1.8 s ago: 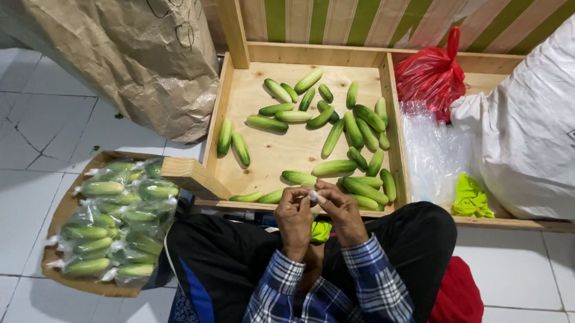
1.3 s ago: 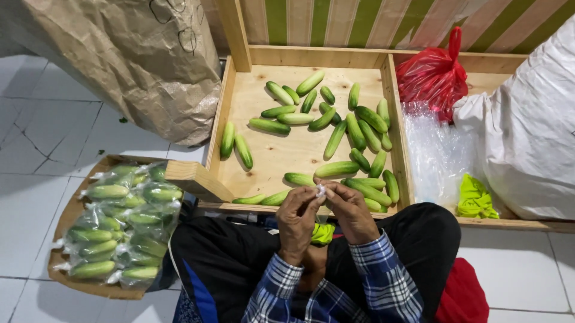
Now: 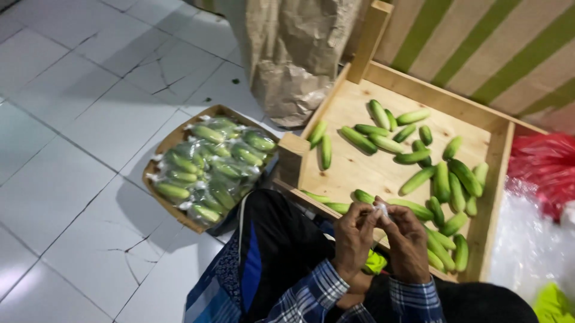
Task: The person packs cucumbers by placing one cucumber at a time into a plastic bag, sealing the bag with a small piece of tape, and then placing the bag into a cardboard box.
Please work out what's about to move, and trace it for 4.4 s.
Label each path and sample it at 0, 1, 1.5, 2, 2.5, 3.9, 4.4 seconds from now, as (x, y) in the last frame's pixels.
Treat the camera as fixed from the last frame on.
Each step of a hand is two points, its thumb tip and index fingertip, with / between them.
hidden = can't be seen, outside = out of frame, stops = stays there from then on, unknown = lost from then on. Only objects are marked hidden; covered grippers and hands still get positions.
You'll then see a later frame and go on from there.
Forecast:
cucumber in a sealed clear bag: (380, 216) (232, 190) (229, 184) (229, 190) (228, 185) (241, 187) (241, 187)
left hand: (378, 211)/(375, 212) (199, 181)/(201, 186) (202, 170)/(202, 175) (213, 182)/(210, 180) (224, 199)/(230, 190) (254, 196)/(254, 194) (338, 209)/(343, 207)
right hand: (383, 217)/(383, 212) (244, 197)/(251, 184) (248, 178)/(255, 181) (242, 194)/(239, 188) (237, 194)/(235, 193) (250, 209)/(254, 196) (329, 223)/(331, 210)

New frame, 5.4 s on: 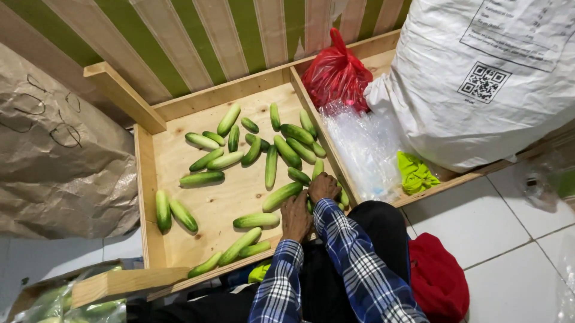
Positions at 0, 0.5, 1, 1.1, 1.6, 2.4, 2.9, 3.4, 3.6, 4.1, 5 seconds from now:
green cucumber: (318, 169) (318, 169) (273, 183) (268, 188) (228, 226) (217, 251) (215, 259) (233, 258) (238, 260) (226, 274) (237, 290)
neon yellow-green cloth: (260, 274) (260, 274) (260, 274) (260, 274) (267, 275) (273, 274) (273, 254) (250, 290) (245, 285) (235, 306) (239, 268)
left hand: (305, 212)/(306, 189) (300, 205)/(301, 190) (282, 205)/(282, 177) (272, 205)/(273, 182) (242, 223)/(231, 213) (214, 242)/(215, 226) (208, 249)/(221, 229) (231, 251)/(234, 235) (237, 255)/(241, 237) (220, 265)/(233, 243) (229, 269)/(236, 250)
right hand: (311, 181)/(325, 177) (300, 184)/(310, 181) (286, 189)/(285, 176) (279, 193)/(277, 180) (272, 269)/(266, 261) (278, 270)/(281, 260) (281, 264)/(282, 239) (259, 303)/(256, 287) (252, 295)/(243, 276) (256, 317)/(239, 302) (259, 271)/(243, 260)

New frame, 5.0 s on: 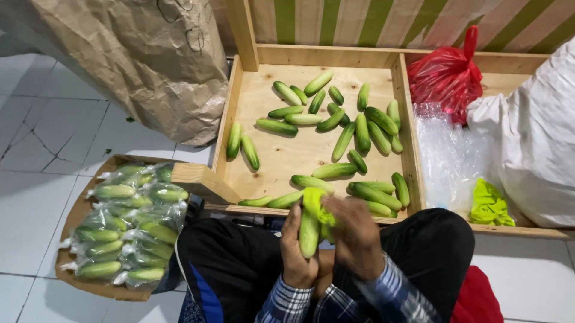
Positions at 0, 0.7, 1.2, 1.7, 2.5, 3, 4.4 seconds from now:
green cucumber: (310, 228) (306, 213) (308, 215) (309, 226) (317, 229) (316, 219) (315, 226)
neon yellow-green cloth: (319, 209) (301, 245) (302, 243) (314, 221) (320, 234) (310, 242) (324, 214)
left hand: (296, 210)/(305, 197) (288, 206)/(304, 192) (295, 209)/(307, 197) (301, 205)/(308, 208) (308, 218)/(319, 198) (302, 211)/(318, 196) (303, 208)/(315, 197)
right hand: (331, 221)/(325, 204) (318, 262)/(304, 245) (314, 274)/(304, 247) (324, 241)/(320, 225) (325, 251)/(326, 226) (320, 259)/(315, 239) (333, 231)/(329, 213)

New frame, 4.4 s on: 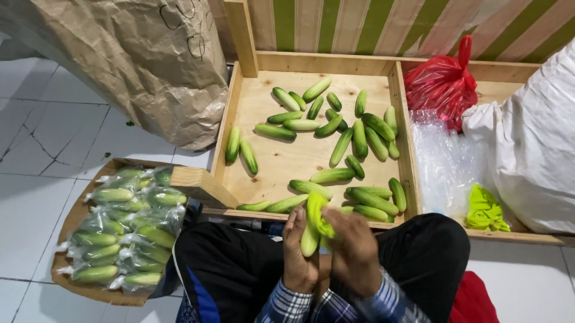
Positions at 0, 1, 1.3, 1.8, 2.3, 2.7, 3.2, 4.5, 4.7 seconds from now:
green cucumber: (312, 228) (311, 227) (317, 219) (307, 223) (297, 216) (298, 219) (293, 219) (295, 217) (305, 217)
neon yellow-green cloth: (320, 215) (323, 213) (310, 245) (336, 203) (313, 234) (331, 239) stops
small clear plastic bag: hidden hidden hidden hidden hidden hidden (435, 157) (435, 109) (378, 122)
left hand: (299, 210)/(311, 199) (300, 213)/(303, 204) (317, 221)/(321, 207) (294, 207)/(305, 208) (286, 202)/(303, 197) (286, 205)/(303, 199) (282, 205)/(298, 198) (284, 204)/(301, 198) (297, 200)/(313, 188)
right hand: (329, 233)/(325, 215) (332, 222)/(327, 205) (322, 267)/(311, 242) (336, 204)/(337, 188) (318, 253)/(310, 226) (410, 167)/(406, 163) (409, 173)/(421, 171) (438, 129)/(432, 122) (394, 140)/(381, 134)

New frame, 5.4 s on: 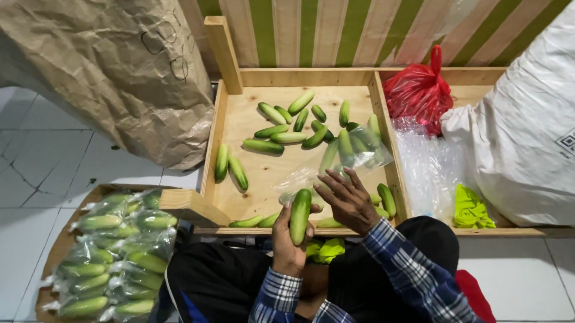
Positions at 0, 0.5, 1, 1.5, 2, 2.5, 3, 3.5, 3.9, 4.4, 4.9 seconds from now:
green cucumber: (300, 216) (304, 214) (316, 202) (326, 200) (341, 191) (341, 196) (321, 190) (317, 198) (310, 207) stops
small clear plastic bag: (337, 161) (298, 171) (300, 173) (296, 195) (295, 191) (307, 193) (310, 195) (307, 201) (309, 201) (306, 203) (310, 199)
left hand: (288, 201)/(307, 198) (291, 204)/(302, 196) (296, 201)/(293, 195) (305, 207)/(306, 203) (294, 208)/(294, 199) (295, 199)/(294, 190) (305, 194)/(306, 187) (311, 185)/(317, 181) (308, 185)/(314, 181) (298, 187)/(309, 185) (296, 188)/(313, 177)
right hand: (335, 192)/(315, 186) (300, 207)/(295, 198) (316, 201)/(324, 183) (307, 202)/(312, 187) (322, 199)/(324, 186) (342, 187)/(334, 171) (319, 193)/(321, 174) (310, 207)/(312, 187) (327, 207)/(330, 208) (332, 210)/(325, 205) (329, 218)/(323, 213)

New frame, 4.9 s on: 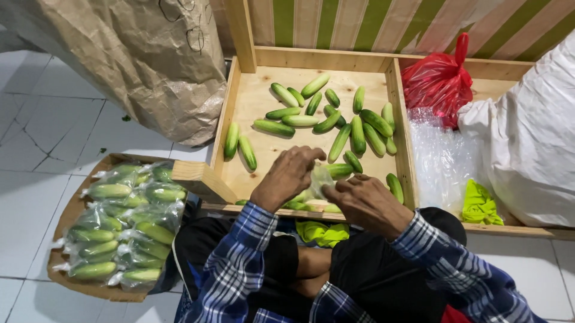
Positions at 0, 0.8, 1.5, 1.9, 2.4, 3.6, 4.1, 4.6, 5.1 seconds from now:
green cucumber: (317, 191) (328, 208) (336, 199) (338, 204) (332, 202) (325, 197) (327, 202) (332, 198) (338, 193)
small clear plastic bag: (320, 182) (333, 190) (337, 195) (338, 198) (333, 197) (325, 191) (330, 195) (330, 193) (341, 186)
left hand: (307, 170)/(325, 160) (318, 174)/(326, 158) (317, 189)/(332, 184) (325, 204)/(319, 200) (324, 197)/(316, 174) (325, 180)/(323, 182) (326, 183)/(321, 183) (329, 190)/(325, 180) (346, 178)/(344, 179)
right hand: (338, 202)/(332, 197) (344, 200)/(352, 207) (352, 197)/(356, 199) (353, 199)/(357, 202) (352, 199)/(355, 182) (334, 181)/(335, 176) (345, 184)/(349, 178) (344, 182)/(342, 179) (346, 182)/(352, 165)

